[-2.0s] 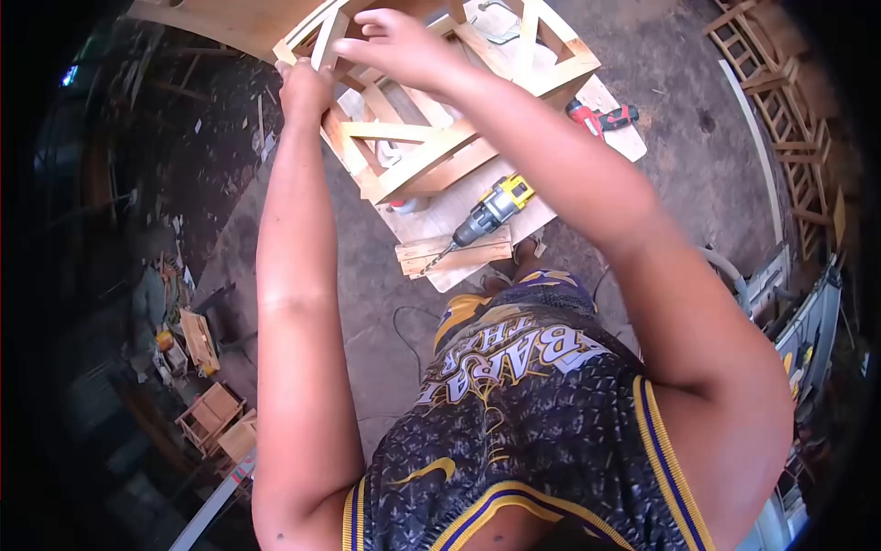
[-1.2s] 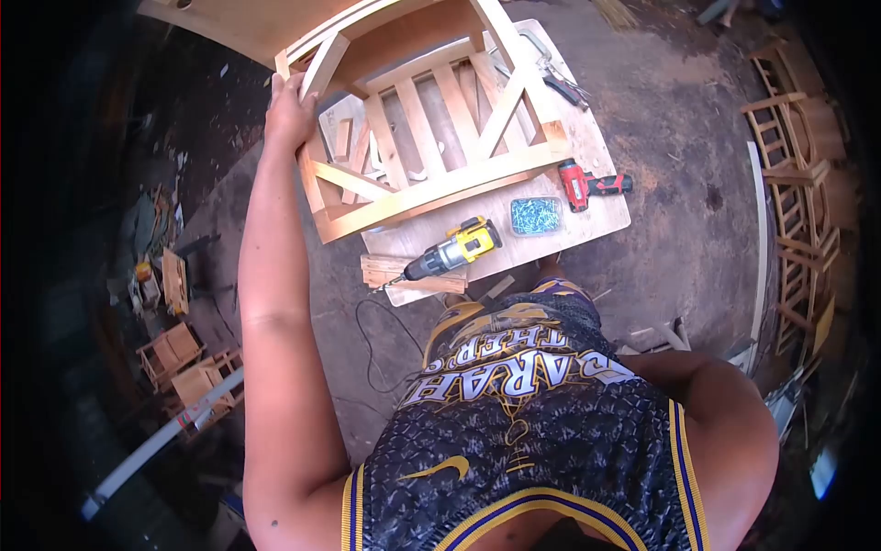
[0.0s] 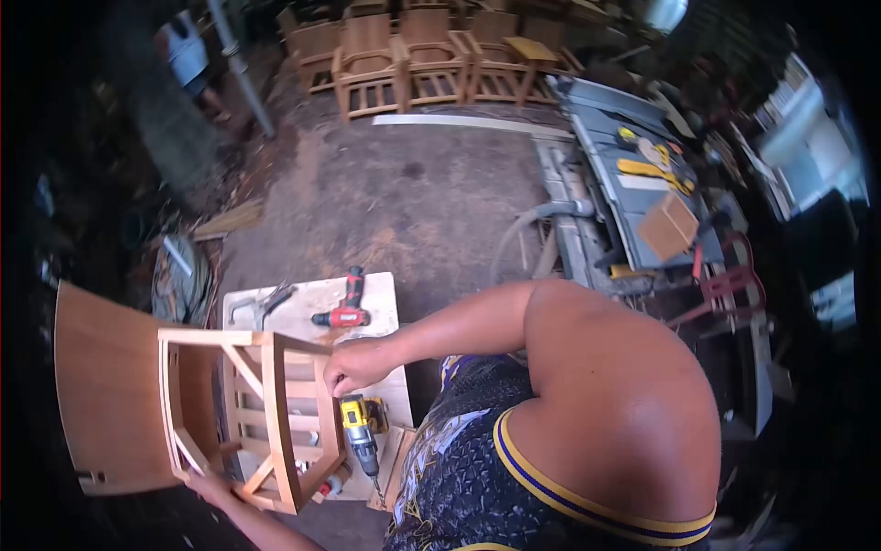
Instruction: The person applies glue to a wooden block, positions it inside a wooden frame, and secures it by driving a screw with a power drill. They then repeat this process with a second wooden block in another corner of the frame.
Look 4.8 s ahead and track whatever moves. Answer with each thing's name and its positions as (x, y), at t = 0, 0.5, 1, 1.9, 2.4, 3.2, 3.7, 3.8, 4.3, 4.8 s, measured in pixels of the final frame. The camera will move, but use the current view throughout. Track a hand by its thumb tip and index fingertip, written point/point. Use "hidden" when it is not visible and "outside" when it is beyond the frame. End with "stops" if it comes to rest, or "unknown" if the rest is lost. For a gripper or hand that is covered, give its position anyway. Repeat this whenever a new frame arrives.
short wooden block: (191, 452) hidden hidden (207, 437) (450, 359) (457, 346) (248, 418) (235, 428) (242, 425) (227, 438)
grey and black impact driver: hidden (705, 169) (705, 169) (706, 163) (706, 159) (564, 172) (367, 217) (323, 250) (298, 299) (333, 275)
left hand: (205, 467)/(192, 465) (327, 430)/(307, 420) (348, 427)/(330, 422) (238, 453)/(225, 441) (471, 367)/(464, 370) (478, 352)/(466, 363) (263, 419)/(248, 420) (249, 431)/(239, 434) (252, 433)/(241, 434) (244, 440)/(232, 441)
right hand: (342, 396)/(338, 393) (640, 276)/(639, 279) (692, 214)/(694, 218) (648, 232)/(646, 231) (705, 152)/(719, 155) (703, 100)/(701, 96) (388, 202)/(397, 205) (331, 248)/(340, 247) (298, 308)/(309, 301) (344, 307)/(342, 280)

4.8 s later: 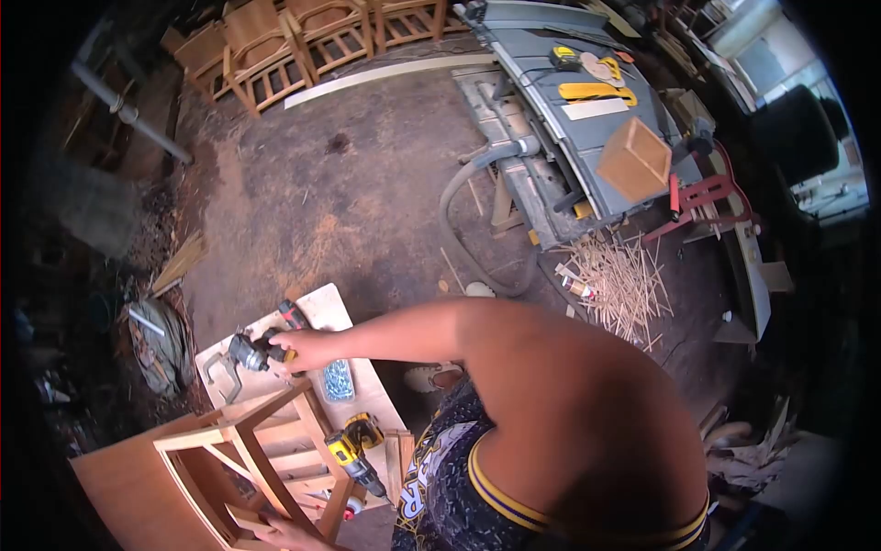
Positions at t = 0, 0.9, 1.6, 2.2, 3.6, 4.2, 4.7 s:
short wooden block: (248, 519) (440, 451) outside outside outside outside outside
glue bottle with red nozzle: (352, 507) (352, 507) (345, 504) outside outside outside outside
grey and black impact driver: (259, 351) (280, 387) hidden hidden hidden hidden hidden
left hand: (261, 516)/(252, 518) (460, 444)/(455, 455) (457, 546)/(457, 544) outside outside outside outside
right hand: (284, 373)/(274, 339) (456, 347)/(443, 344) (366, 502)/(356, 499) unknown

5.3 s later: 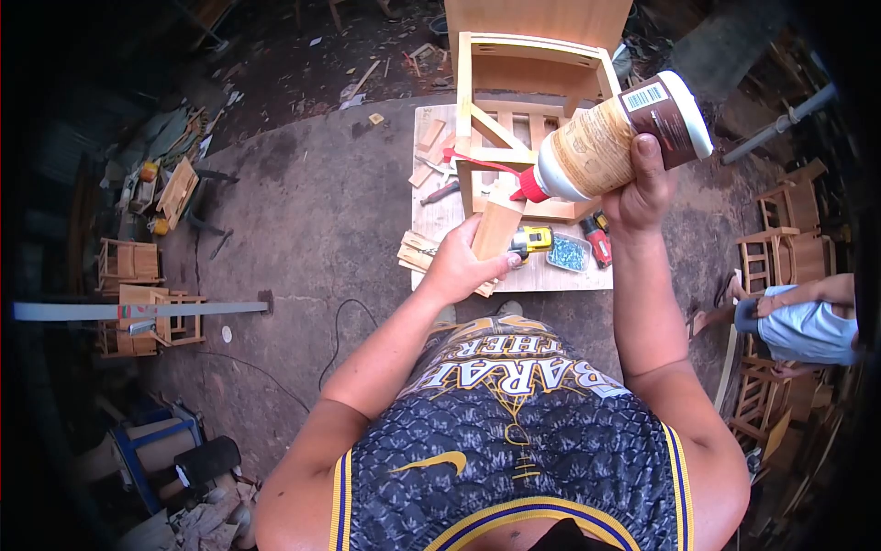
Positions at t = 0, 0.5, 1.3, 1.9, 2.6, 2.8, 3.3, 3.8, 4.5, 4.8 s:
short wooden block: (496, 226) (506, 228) (509, 225) (456, 220) (342, 202) (336, 199) (328, 178) stops
glue bottle with red nozzle: (617, 139) (628, 136) (624, 134) (539, 122) (343, 119) (396, 105) (327, 144) (298, 142) (299, 136) (298, 133)
left hand: (516, 259)/(506, 230) (523, 263)/(512, 234) (528, 261)/(515, 232) (472, 254)/(466, 227) (339, 233)/(350, 210) (328, 207)/(352, 204) (309, 170)/(345, 164) (300, 173)/(335, 168) stops
right hand: (640, 135)/(640, 104) (647, 134)/(648, 99) (646, 129)/(645, 100) (553, 114)/(567, 78) (333, 108)/(368, 75) (400, 86)/(425, 64) (316, 139)/(357, 104) (287, 139)/(318, 105) (287, 133)/(317, 97) (285, 134)/(318, 95)

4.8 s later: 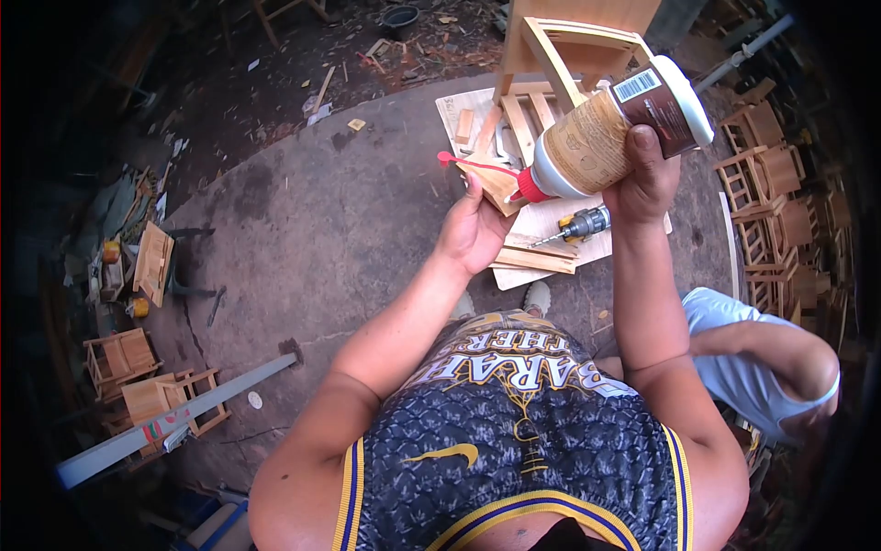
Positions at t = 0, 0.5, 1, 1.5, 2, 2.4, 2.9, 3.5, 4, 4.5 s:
short wooden block: (491, 186) (500, 179) (519, 174) (533, 179) (534, 188) (519, 190) (393, 226) (389, 229) (469, 201) (598, 228)
glue bottle with red nozzle: (619, 131) (628, 123) (637, 115) (672, 128) (668, 136) (644, 135) (517, 146) (524, 208) (527, 209) (530, 211)
left hand: (464, 172)/(499, 162) (471, 167)/(506, 159) (496, 163)/(530, 158) (507, 165)/(539, 160) (509, 172)/(538, 166) (495, 176)/(527, 169) (376, 226)/(394, 214) (398, 239)/(395, 218) (482, 217)/(480, 196) (603, 258)/(602, 236)
right hand: (633, 132)/(639, 91) (639, 121)/(644, 91) (641, 121)/(645, 87) (663, 131)/(667, 98) (660, 135)/(666, 105) (660, 126)/(656, 100) (485, 144)/(491, 129) (514, 222)/(513, 214) (488, 223)/(494, 165) (610, 263)/(624, 213)

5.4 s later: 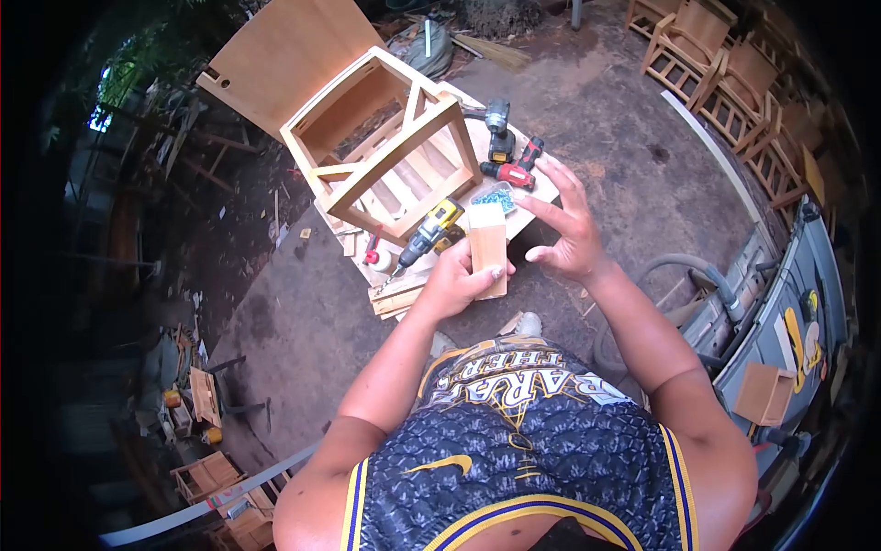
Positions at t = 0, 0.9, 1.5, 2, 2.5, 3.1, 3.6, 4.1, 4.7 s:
short wooden block: (487, 249) (428, 224) (411, 219) (436, 227) (483, 219) (515, 204) (510, 186) (485, 159) (502, 162)
left hand: (501, 270)/(504, 244) (424, 216)/(437, 211) (405, 209)/(424, 204) (429, 215)/(447, 209) (476, 207)/(490, 203) (512, 193)/(514, 187) (506, 178)/(510, 172) (490, 177)/(491, 154) (502, 181)/(522, 163)
right hand: (523, 265)/(519, 200) (427, 298)/(430, 245) (395, 291)/(406, 237) (456, 303)/(448, 239) (505, 308)/(498, 244) (553, 288)/(558, 214) (529, 271)/(529, 209) (467, 167)/(463, 124) (531, 178)/(503, 124)

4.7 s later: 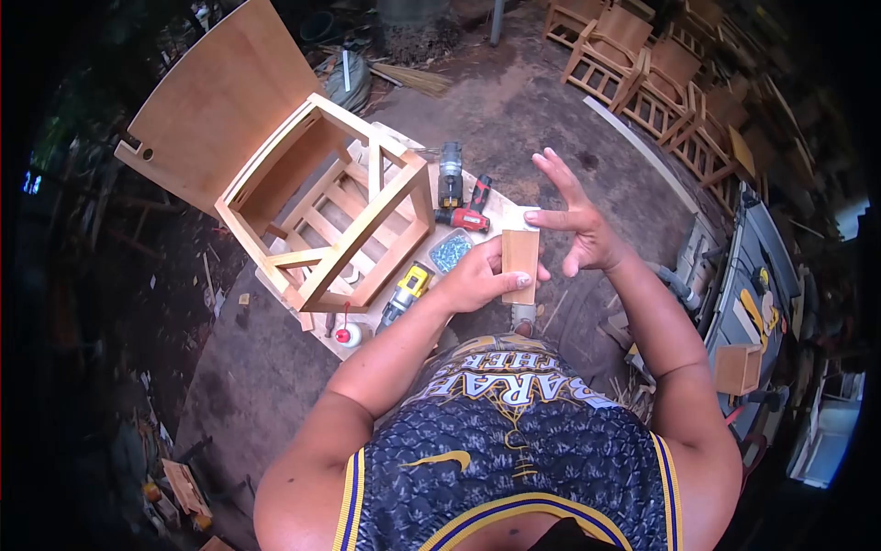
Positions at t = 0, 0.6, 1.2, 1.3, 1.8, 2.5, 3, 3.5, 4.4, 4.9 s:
short wooden block: (520, 255) (595, 200) (538, 211) (528, 212) (515, 243) (612, 237) (676, 222) (675, 228) (656, 228) (562, 246)
left hand: (528, 280)/(537, 251) (615, 215)/(605, 195) (561, 224)/(542, 202) (550, 225)/(529, 201) (522, 261)/(525, 237) (617, 249)/(618, 231) (682, 237)/(677, 227) (681, 240)/(675, 226) (661, 247)/(651, 232) (578, 252)/(568, 247)
right hand: (570, 285)/(528, 220) (646, 210)/(606, 159) (631, 204)/(559, 164) (613, 219)/(544, 176) (551, 267)/(518, 211) (652, 253)/(642, 206) (703, 243)/(695, 203) (706, 245)/(699, 204) (698, 235)/(671, 183) (634, 234)/(620, 161)

